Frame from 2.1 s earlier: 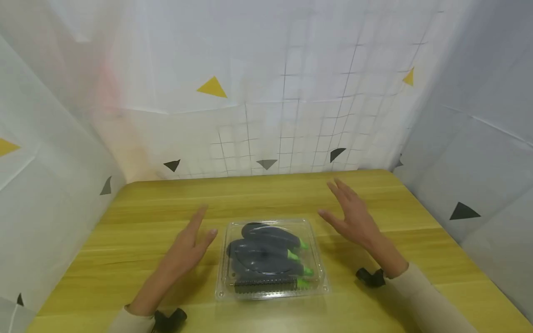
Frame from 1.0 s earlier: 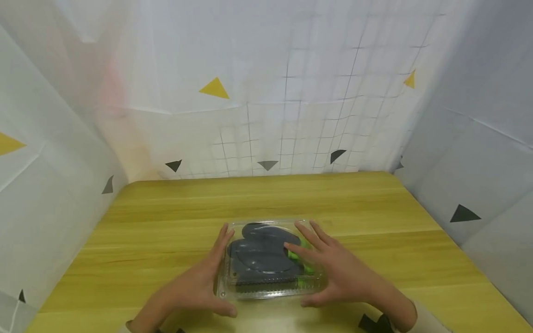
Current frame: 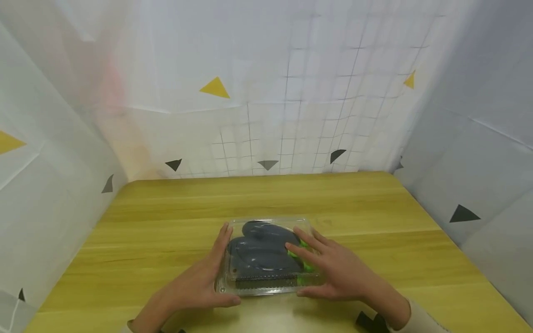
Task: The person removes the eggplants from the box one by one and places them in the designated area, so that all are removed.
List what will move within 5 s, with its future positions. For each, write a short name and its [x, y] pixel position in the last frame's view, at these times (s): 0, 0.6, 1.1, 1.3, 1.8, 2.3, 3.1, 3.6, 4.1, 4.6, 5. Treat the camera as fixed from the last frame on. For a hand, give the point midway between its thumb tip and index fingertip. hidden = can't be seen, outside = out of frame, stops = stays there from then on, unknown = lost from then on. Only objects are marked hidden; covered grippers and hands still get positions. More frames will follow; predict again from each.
left hand: [240, 262] [240, 262] [240, 262] [240, 262] [241, 263] [239, 260] [242, 256] [240, 257] [237, 262] [231, 252] [237, 255]
right hand: [297, 270] [298, 270] [300, 271] [299, 272] [299, 267] [303, 264] [304, 258] [303, 259] [303, 260] [310, 244] [315, 226]

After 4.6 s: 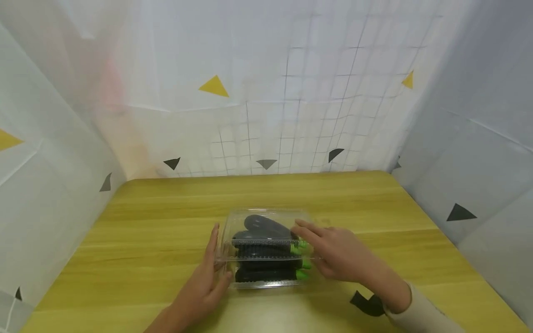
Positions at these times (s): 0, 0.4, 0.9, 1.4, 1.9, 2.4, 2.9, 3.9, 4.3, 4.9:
right hand: [308, 242] [313, 224] [315, 210] [316, 200] [314, 196] [312, 196] [311, 195] [308, 200] stops

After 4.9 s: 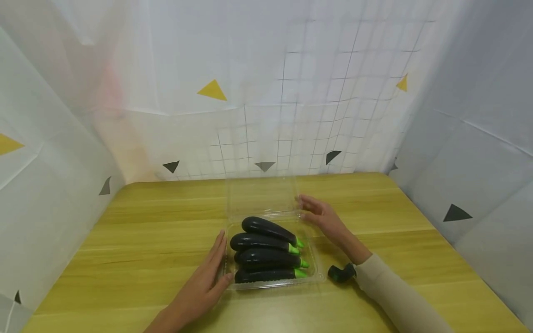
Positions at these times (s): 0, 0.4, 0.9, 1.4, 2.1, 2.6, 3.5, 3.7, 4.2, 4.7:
right hand: [305, 205] [305, 208] [306, 208] [308, 206] [294, 214] [282, 242] [279, 259] [279, 258] [278, 257] [279, 253]

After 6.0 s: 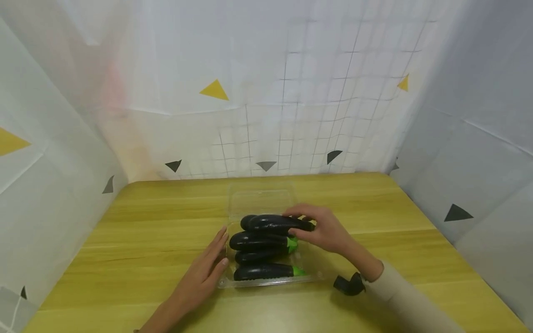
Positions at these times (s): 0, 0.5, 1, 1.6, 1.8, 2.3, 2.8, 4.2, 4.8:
dark purple eggplant: [281, 225] [289, 214] [294, 206] [300, 197] [304, 195] [308, 190] [311, 184] [319, 178] [321, 180]
right hand: [292, 225] [298, 214] [304, 206] [310, 198] [314, 195] [317, 191] [321, 184] [329, 178] [331, 180]

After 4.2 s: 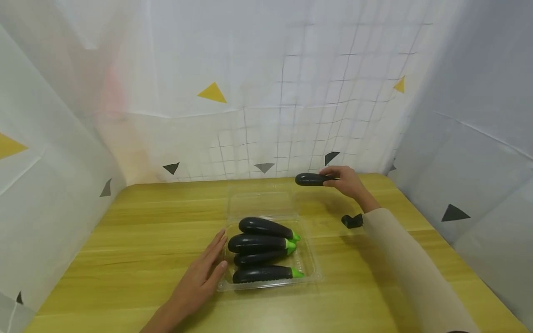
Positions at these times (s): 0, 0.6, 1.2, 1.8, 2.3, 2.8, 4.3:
dark purple eggplant: [317, 179] [320, 182] [319, 187] [320, 190] stops
right hand: [327, 179] [330, 181] [329, 186] [330, 187] [332, 187] [331, 189] [316, 183]

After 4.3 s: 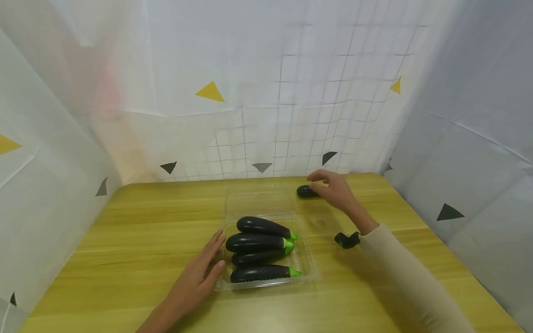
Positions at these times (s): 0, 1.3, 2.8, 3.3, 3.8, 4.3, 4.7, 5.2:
right hand: [314, 183] [301, 197] [282, 222] [279, 228] [277, 230] [275, 229] [276, 226] [278, 223]

